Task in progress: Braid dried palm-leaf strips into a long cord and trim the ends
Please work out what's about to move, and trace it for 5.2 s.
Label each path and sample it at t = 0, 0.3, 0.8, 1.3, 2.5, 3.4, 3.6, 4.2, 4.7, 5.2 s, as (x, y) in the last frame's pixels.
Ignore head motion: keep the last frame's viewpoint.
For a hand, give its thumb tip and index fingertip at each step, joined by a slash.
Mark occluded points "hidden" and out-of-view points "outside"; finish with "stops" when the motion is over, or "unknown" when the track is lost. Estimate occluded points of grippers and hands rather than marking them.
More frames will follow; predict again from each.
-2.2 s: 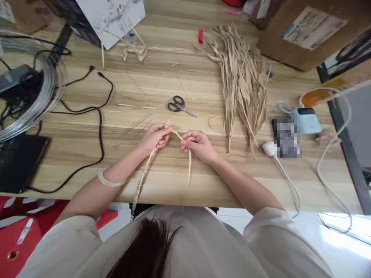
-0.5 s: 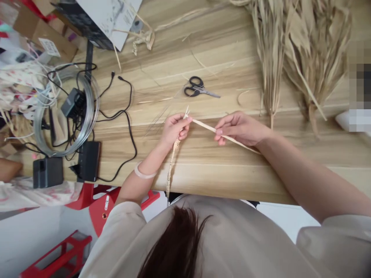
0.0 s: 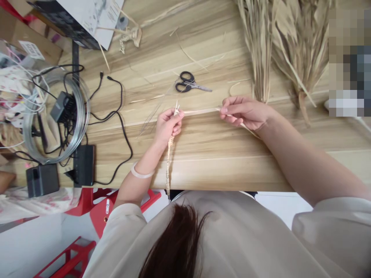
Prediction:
braided palm-leaf cord with loose working strip: (171, 142) (171, 143) (172, 143) (172, 144) (175, 146) (178, 146) (180, 147) (182, 150) (186, 151) (187, 152)
left hand: (184, 114)/(181, 115) (185, 118)/(183, 115) (185, 114)/(184, 118) (186, 115)/(183, 120) (192, 117)/(188, 122) (197, 118)/(195, 123) (198, 120)/(198, 124) (202, 128)/(196, 128) (204, 135)/(200, 134) (204, 136)/(204, 133)
right hand: (218, 113)/(226, 113) (219, 121)/(224, 119) (224, 134)/(219, 134) (212, 117)/(207, 123) (214, 113)/(206, 110) (206, 123)/(210, 121) (205, 126)/(209, 119) (205, 121)/(212, 119) (202, 127)/(213, 123) (205, 133)/(210, 129)

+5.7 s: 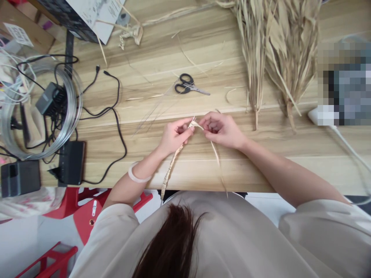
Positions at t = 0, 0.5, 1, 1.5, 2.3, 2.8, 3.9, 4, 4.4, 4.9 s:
left hand: (196, 129)/(197, 120) (196, 127)/(193, 125) (201, 134)/(196, 127) (198, 130)/(197, 126) (197, 129)/(195, 127) (199, 133)/(200, 130) stops
right hand: (203, 135)/(201, 128) (199, 131)/(200, 123) (201, 124)/(203, 127) (199, 128)/(201, 124) (202, 123)/(204, 126) (198, 126)/(199, 129) (203, 126)/(212, 121) (203, 127)/(211, 121) stops

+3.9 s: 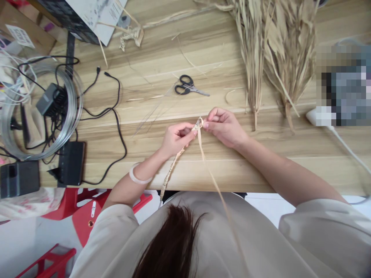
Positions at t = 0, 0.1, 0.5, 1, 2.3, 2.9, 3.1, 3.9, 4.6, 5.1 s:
left hand: (199, 133)/(198, 130) (199, 133)/(198, 131) (199, 134)/(200, 131) (199, 133)/(199, 132) (196, 131)/(198, 122) (195, 127)/(195, 120) (195, 127)/(195, 117) (194, 128)/(195, 118) (193, 124)/(193, 121) (195, 124)/(193, 127)
right hand: (203, 126)/(211, 121) (203, 127)/(210, 121) (205, 124)/(210, 122) (204, 126)/(208, 121) (205, 121)/(202, 120) (201, 141)/(195, 139) (202, 139)/(199, 140) (203, 136)/(196, 137) (205, 136)/(197, 138) (202, 125)/(207, 132)

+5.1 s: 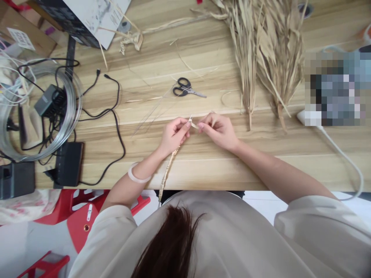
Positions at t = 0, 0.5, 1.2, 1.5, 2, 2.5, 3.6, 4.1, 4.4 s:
braided palm-leaf cord with loose working strip: (175, 152) (174, 157) (173, 161) (172, 159) (175, 153) (176, 150) (176, 158) stops
left hand: (192, 124)/(191, 127) (197, 131)/(195, 134) (197, 135)/(198, 131) (194, 129)/(193, 128) (194, 125)/(193, 127) (195, 122)/(189, 127) (195, 130)/(193, 138) (197, 128)/(192, 135) (198, 129)/(192, 135)
right hand: (198, 125)/(203, 132) (196, 128)/(196, 130) (194, 129)/(199, 134) (193, 133)/(198, 135) (195, 132)/(201, 134) (196, 131)/(197, 132) (193, 131)/(196, 134) (195, 130)/(197, 134) (195, 129)/(198, 132)

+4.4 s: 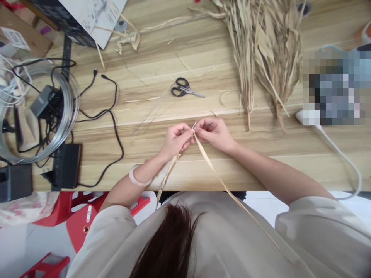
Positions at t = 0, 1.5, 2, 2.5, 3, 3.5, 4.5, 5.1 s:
braided palm-leaf cord with loose working strip: (176, 158) (176, 156) (176, 156) (174, 153) (170, 151) (174, 155) (173, 161) (177, 157)
left hand: (197, 129)/(191, 135) (192, 122)/(189, 132) (187, 118)/(189, 128) (193, 123)/(190, 128) (186, 116)/(184, 125) (189, 121)/(188, 130) (201, 133)/(193, 142) (194, 125)/(196, 138)
right hand: (193, 130)/(197, 133) (193, 141)/(190, 142) (196, 123)/(202, 127) (198, 121)/(203, 125) (206, 109)/(207, 120) (197, 126)/(193, 120) (198, 120)/(210, 134) (200, 120)/(208, 133)

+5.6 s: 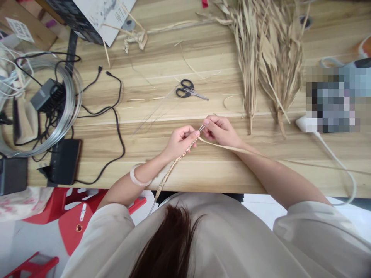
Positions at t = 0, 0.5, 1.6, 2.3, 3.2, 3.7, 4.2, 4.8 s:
braided palm-leaf cord with loose working strip: (179, 158) (178, 155) (176, 152) (173, 150) (168, 147) stops
left hand: (203, 131)/(196, 139) (195, 123)/(194, 129) (197, 124)/(190, 127) (191, 124)/(185, 125) (185, 123)/(179, 121) (187, 124)/(180, 123) stops
right hand: (203, 120)/(208, 133) (197, 140)/(192, 137) (213, 108)/(216, 117) (211, 115)/(211, 111) (205, 131)/(210, 130) (206, 125)/(211, 123) (208, 124)/(209, 119) (201, 138)/(195, 132)

